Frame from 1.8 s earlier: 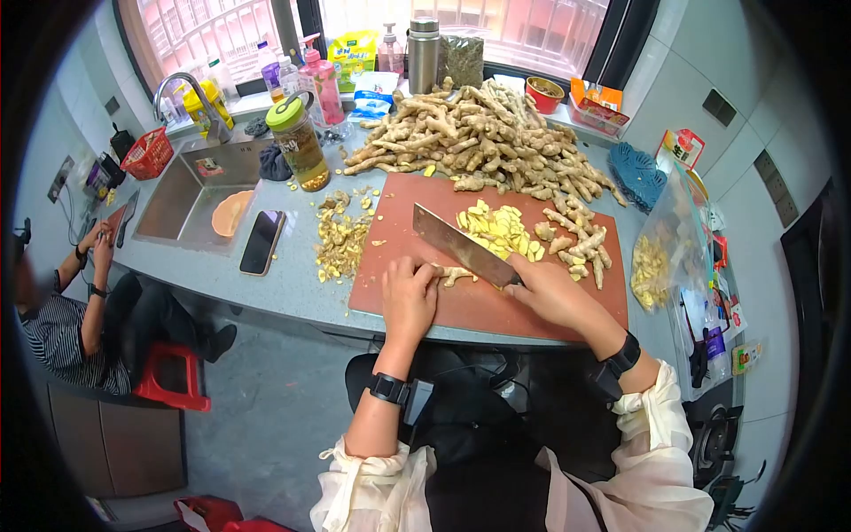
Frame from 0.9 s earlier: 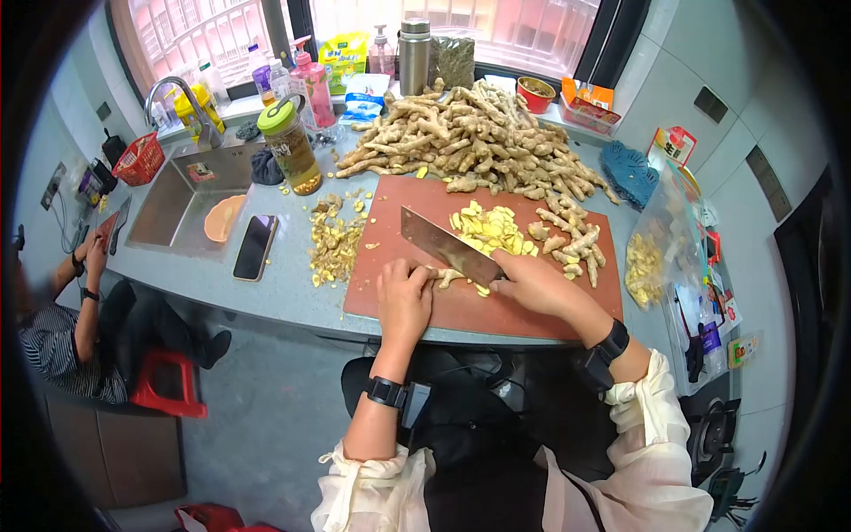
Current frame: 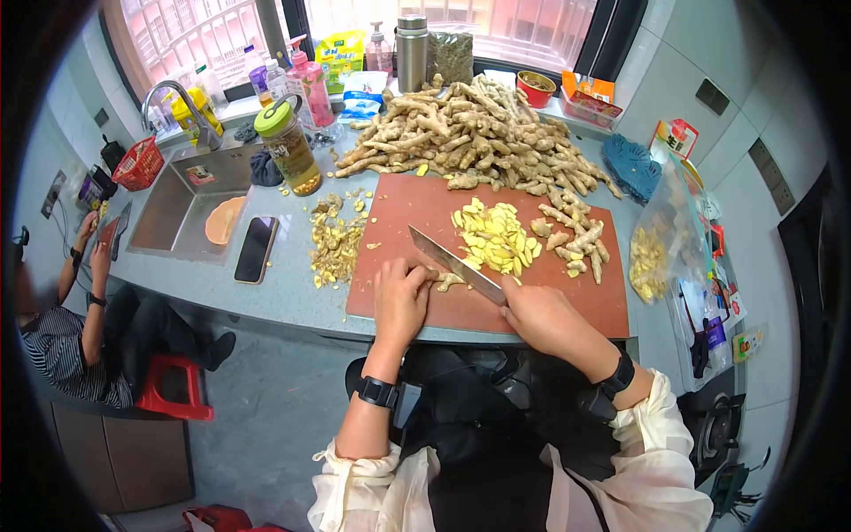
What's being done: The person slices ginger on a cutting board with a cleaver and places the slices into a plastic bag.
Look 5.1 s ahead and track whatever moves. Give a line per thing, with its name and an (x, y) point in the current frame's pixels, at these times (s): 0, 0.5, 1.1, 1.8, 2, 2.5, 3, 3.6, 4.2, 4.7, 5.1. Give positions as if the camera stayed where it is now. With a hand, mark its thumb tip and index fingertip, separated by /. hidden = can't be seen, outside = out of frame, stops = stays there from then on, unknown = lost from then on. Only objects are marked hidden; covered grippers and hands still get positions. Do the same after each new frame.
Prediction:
steel cleaver with black handle: (464, 271) (451, 260) (512, 251) (527, 259) (527, 262) (522, 254) (520, 250) (526, 246) (533, 241) (534, 244) (522, 241)
small ginger root piece: (447, 279) (448, 280) (446, 276) (441, 273) (439, 273) (442, 275) (444, 275) (443, 278) (431, 282) (428, 287) (432, 282)
left hand: (427, 282)/(432, 278) (429, 280)/(431, 278) (435, 280)/(426, 267) (436, 272)/(422, 254) (434, 271)/(419, 253) (436, 272)/(421, 253) (436, 273)/(419, 256) (434, 276)/(420, 259) (431, 287)/(408, 256) (428, 303)/(399, 269) (422, 290)/(395, 261)
right hand: (505, 310)/(516, 297) (491, 301)/(496, 287) (530, 289)/(523, 276) (533, 295)/(525, 278) (530, 295)/(523, 280) (529, 293)/(524, 279) (530, 294)/(524, 277) (534, 290)/(530, 272) (541, 285)/(540, 267) (541, 282)/(539, 267) (536, 282)/(533, 255)

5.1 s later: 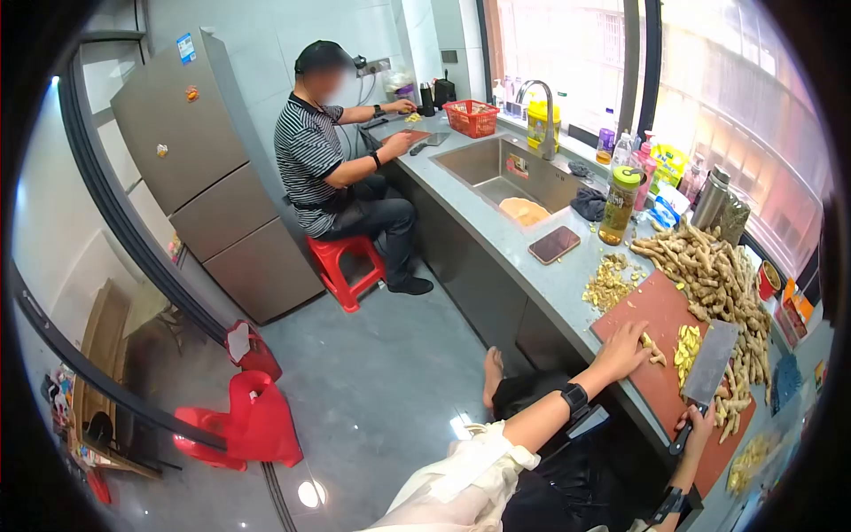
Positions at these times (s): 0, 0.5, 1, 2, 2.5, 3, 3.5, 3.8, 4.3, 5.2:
steel cleaver with black handle: (706, 372) (706, 377) (708, 370) (710, 367) (709, 358) (686, 351) (681, 350) (677, 351) (674, 342) (685, 346)
left hand: (645, 349)/(644, 320) (653, 348)/(652, 322) (656, 346)/(655, 321) (651, 349)/(656, 327) (648, 351)/(653, 339) stops
right hand: (694, 405)/(704, 389) (692, 411)/(697, 399) (691, 407)/(696, 400) (697, 401)/(698, 397) (702, 398)/(703, 388) (691, 393)/(690, 388) (687, 391)/(691, 385) (685, 392)/(693, 389) (679, 378)/(688, 377) (686, 386)/(694, 381)

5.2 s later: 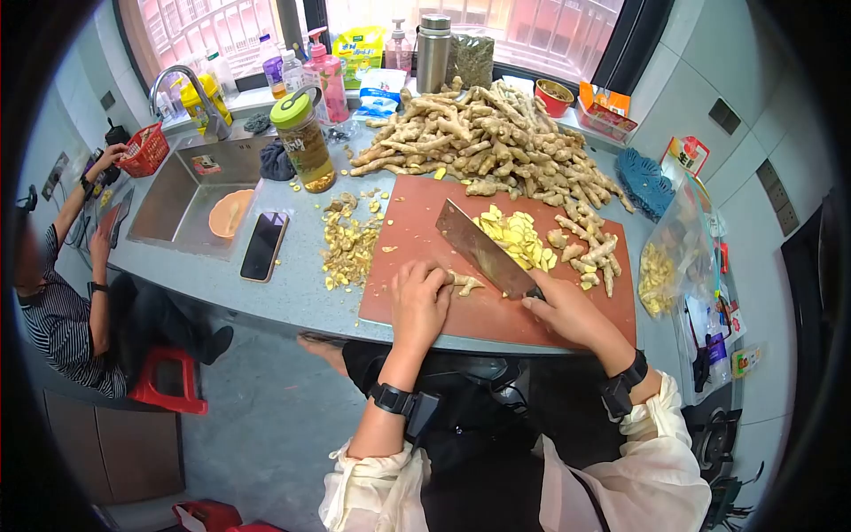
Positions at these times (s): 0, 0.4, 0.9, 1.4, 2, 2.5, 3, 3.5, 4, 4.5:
steel cleaver with black handle: (491, 257) (490, 267) (471, 262) (486, 260) (473, 262) (483, 260) (482, 262) (470, 264) (484, 273) (488, 257)
right hand: (526, 302)/(533, 286) (531, 314)/(530, 290) (507, 303)/(517, 290) (527, 307)/(534, 290) (510, 307)/(521, 292) (523, 305)/(528, 285) (523, 306)/(531, 290) (511, 306)/(521, 292) (523, 313)/(532, 298) (527, 305)/(532, 286)

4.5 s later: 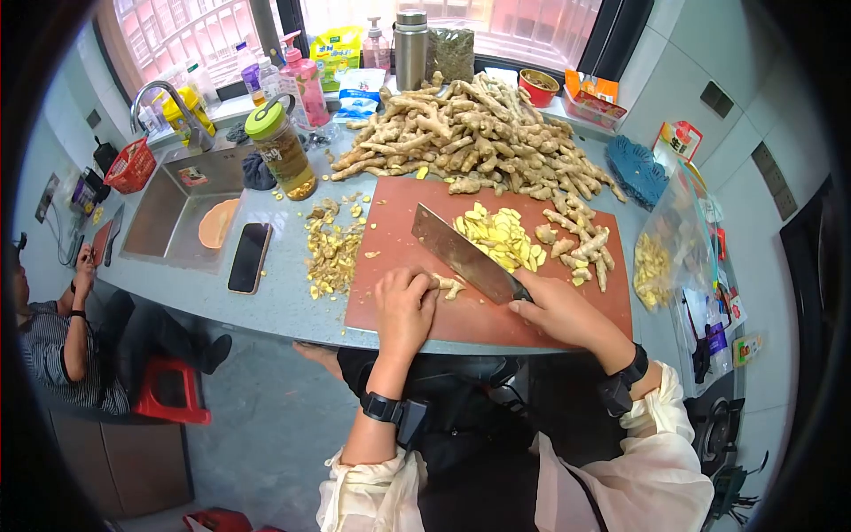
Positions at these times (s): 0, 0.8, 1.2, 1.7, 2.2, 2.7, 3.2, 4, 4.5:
steel cleaver with black handle: (471, 259) (453, 272) (454, 269) (449, 251) (460, 266) (456, 269) (441, 260) (468, 247) (482, 266)
right hand: (514, 308)/(519, 287) (497, 311)/(508, 302) (496, 311)/(506, 294) (485, 299)/(491, 281) (504, 311)/(506, 287) (502, 312)/(511, 295) (481, 303)/(490, 285) (503, 291)/(507, 275) (519, 308)/(521, 297)

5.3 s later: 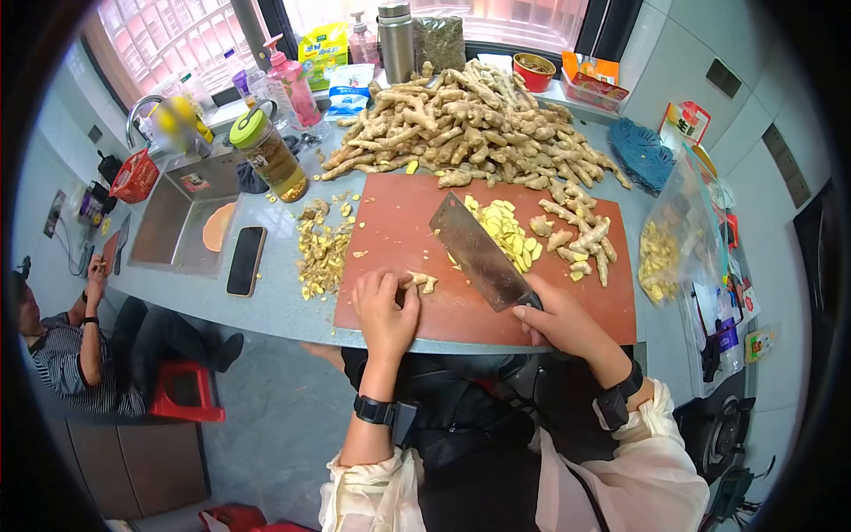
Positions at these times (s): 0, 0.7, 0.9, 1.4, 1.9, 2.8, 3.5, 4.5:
steel cleaver with black handle: (484, 259) (494, 275) (495, 273) (496, 269) (495, 272) (458, 270) (454, 270) (443, 269)
small ginger root piece: (420, 281) (431, 287) (441, 286) stops
left hand: (411, 288)/(406, 283) (418, 293)/(415, 287) (430, 290)/(426, 286) stops
right hand: (519, 312)/(511, 285) (521, 317)/(517, 295) (522, 316)/(518, 290) (524, 313)/(520, 290) (521, 316)/(517, 294) (507, 320)/(505, 293) (500, 313)/(507, 292) (494, 310)/(501, 290)

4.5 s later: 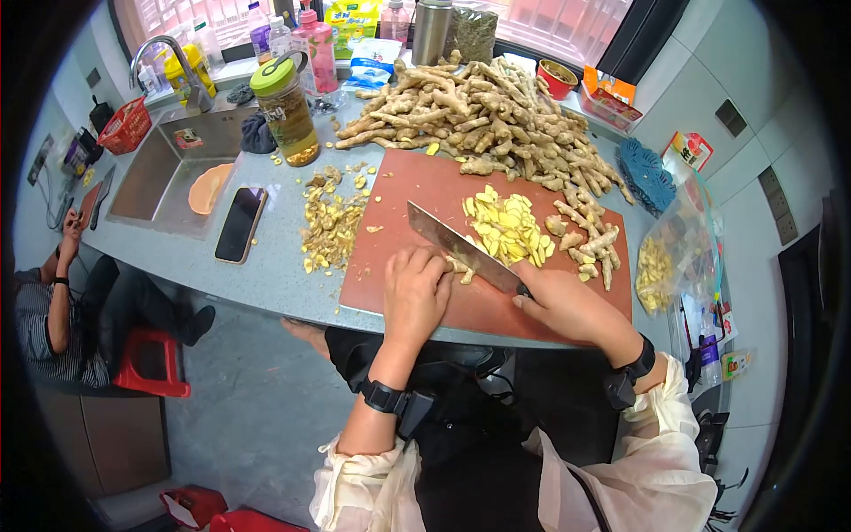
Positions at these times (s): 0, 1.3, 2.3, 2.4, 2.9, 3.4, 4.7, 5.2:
steel cleaver with black handle: (469, 254) (479, 256) (571, 260) (572, 258) (580, 257) (574, 254) (374, 225) (370, 233)
small ginger root piece: (461, 269) (459, 268) (473, 279) (473, 282) (471, 279) stops
clear zip bag of ginger slices: (669, 249) (669, 249) (669, 249) (669, 249) (669, 249) (669, 249) (663, 247) (701, 230)
left hand: (448, 275)/(445, 270) (451, 275)/(447, 271) (475, 272)/(472, 265) (481, 266)/(477, 262) (474, 250)/(473, 235) (418, 263)/(412, 265) (373, 306)/(348, 280) (360, 317)/(327, 291)
right hand: (518, 300)/(526, 281) (520, 304)/(526, 283) (586, 310)/(577, 292) (585, 310)/(577, 292) (592, 306)/(585, 291) (586, 305)/(580, 285) (702, 272)/(722, 251) (765, 198)/(763, 188)

